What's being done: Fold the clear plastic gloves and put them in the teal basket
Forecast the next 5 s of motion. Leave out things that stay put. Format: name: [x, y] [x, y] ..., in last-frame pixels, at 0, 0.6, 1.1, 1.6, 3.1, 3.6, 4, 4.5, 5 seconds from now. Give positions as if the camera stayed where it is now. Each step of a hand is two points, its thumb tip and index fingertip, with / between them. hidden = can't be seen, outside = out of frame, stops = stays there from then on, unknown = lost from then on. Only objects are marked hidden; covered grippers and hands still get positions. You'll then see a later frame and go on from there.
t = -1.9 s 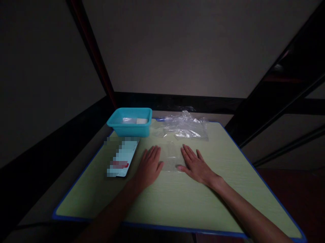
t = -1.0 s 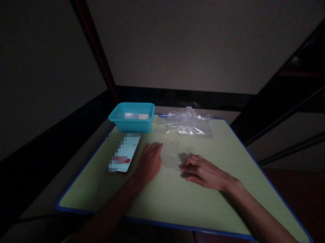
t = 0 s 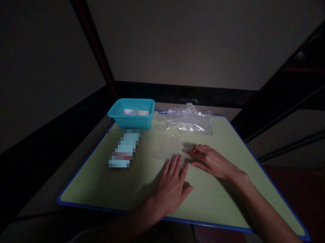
clear plastic glove: [172, 151] [172, 157] [172, 162] [173, 160] [171, 157] stops
left hand: [193, 187]/[188, 164] [174, 205]/[183, 181] [153, 176]/[157, 156] [154, 161]/[156, 148] [171, 178]/[171, 159] [172, 180]/[170, 157] [165, 183]/[170, 166] [164, 182]/[170, 165] [165, 180]/[170, 165]
right hand: [190, 164]/[186, 155] [191, 163]/[186, 155] [188, 165]/[180, 148] [188, 163]/[182, 148] [183, 174]/[178, 152] [185, 173]/[178, 152] [183, 178]/[180, 173] [184, 172]/[177, 171] [180, 168]/[178, 169]

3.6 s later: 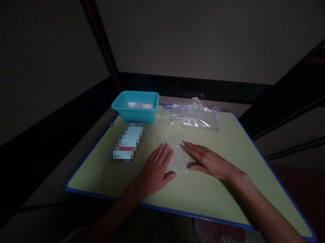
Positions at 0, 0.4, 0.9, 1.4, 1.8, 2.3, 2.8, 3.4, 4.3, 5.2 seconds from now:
left hand: [175, 174]/[174, 152] [168, 177]/[174, 160] [167, 176]/[173, 159] [168, 173]/[173, 159] [162, 167]/[170, 157] [162, 163]/[168, 159] [163, 166]/[168, 163] [161, 168]/[168, 162] [163, 163]/[161, 175] [160, 152]/[162, 145]
right hand: [188, 168]/[182, 147] [186, 173]/[183, 168] [187, 167]/[180, 165] [184, 163]/[182, 164] [185, 163]/[181, 162] [184, 163]/[176, 158] [186, 162]/[179, 158] [186, 162]/[180, 157] [189, 161]/[194, 170] [184, 151]/[183, 139]

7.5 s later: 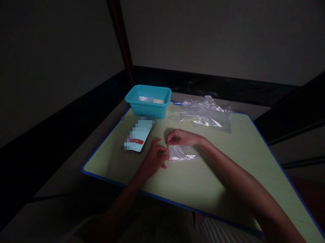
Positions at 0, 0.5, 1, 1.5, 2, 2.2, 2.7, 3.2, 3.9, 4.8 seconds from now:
clear plastic glove: [180, 152] [180, 152] [181, 153] [178, 153] [177, 153] [177, 153] [177, 151] [186, 148] [186, 148] [182, 151]
left hand: [168, 155]/[161, 140] [168, 154]/[161, 140] [167, 157]/[160, 142] [168, 157]/[159, 143] [166, 160]/[159, 146] [164, 157]/[170, 153] [173, 157]/[177, 145] [170, 160]/[175, 146] [173, 161]/[174, 145] [176, 161]/[174, 145]
right hand: [168, 145]/[169, 148] [168, 144]/[167, 148] [169, 143]/[168, 146] [168, 142]/[167, 143] [168, 142]/[167, 141] [168, 143]/[166, 140] [180, 148]/[175, 138] [161, 161]/[168, 142] [165, 163]/[174, 143] [180, 160]/[186, 141]

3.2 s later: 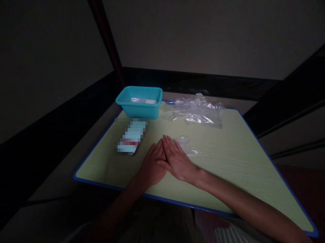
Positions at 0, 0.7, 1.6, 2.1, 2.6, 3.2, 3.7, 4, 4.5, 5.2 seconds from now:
clear plastic glove: [180, 146] [180, 146] [176, 149] [179, 148] [175, 148] [175, 146] [175, 146] [175, 146] [178, 164] [174, 157]
left hand: [165, 159]/[169, 144] [168, 160]/[168, 144] [171, 160]/[168, 144] [171, 160]/[169, 143] [166, 160]/[165, 138] [164, 161]/[166, 141] [162, 157]/[168, 152] [164, 156]/[168, 158] [171, 160]/[173, 163] [163, 148]/[162, 149]
right hand: [155, 161]/[162, 141] [160, 162]/[169, 142] [174, 158]/[180, 139] [182, 156]/[190, 136] [175, 161]/[172, 156] [170, 160]/[171, 163] [171, 156]/[171, 159] [171, 159]/[169, 156] [181, 167]/[185, 175] [185, 164]/[179, 152]

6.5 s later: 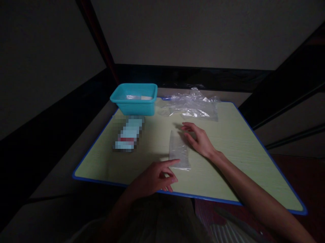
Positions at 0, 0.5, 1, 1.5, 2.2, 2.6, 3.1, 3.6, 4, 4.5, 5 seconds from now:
clear plastic glove: [179, 151] [180, 153] [180, 151] [179, 150] [180, 151] [180, 149] [180, 152] [180, 146] stops
left hand: [177, 180]/[181, 164] [170, 168]/[178, 171] [170, 166]/[177, 168] [168, 168]/[175, 167] [171, 159]/[175, 159] [172, 161]/[175, 160] [168, 163]/[177, 154] [170, 152]/[168, 130] [171, 148]/[166, 127] [171, 147]/[167, 127] [171, 147]/[169, 128]
right hand: [185, 134]/[181, 126] [180, 143]/[171, 138] [186, 170]/[187, 171] [187, 169]/[185, 171] [188, 171]/[187, 168] [186, 161]/[179, 157] [186, 165]/[181, 163] [186, 148]/[188, 153] [186, 146]/[185, 141] [188, 147]/[185, 136] [189, 147]/[185, 135]

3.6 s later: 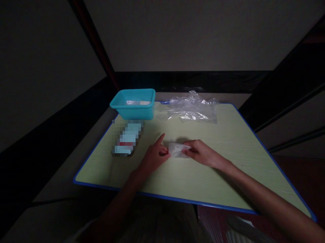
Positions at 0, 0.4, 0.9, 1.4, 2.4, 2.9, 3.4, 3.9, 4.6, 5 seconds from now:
left hand: [169, 155]/[165, 134] [169, 151]/[164, 131] [170, 151]/[165, 131] [170, 151]/[168, 131] [174, 160]/[175, 145] [174, 160]/[176, 145] [173, 160]/[175, 145] [173, 160]/[176, 145] [164, 155]/[171, 141] [165, 156]/[173, 145]
right hand: [183, 151]/[185, 156] [184, 149]/[183, 145] [186, 150]/[183, 140] [188, 151]/[183, 138] [177, 160]/[174, 144] [177, 160]/[175, 144] [176, 163]/[176, 145] [184, 171]/[179, 147] [182, 161]/[181, 158] [183, 157]/[181, 157]

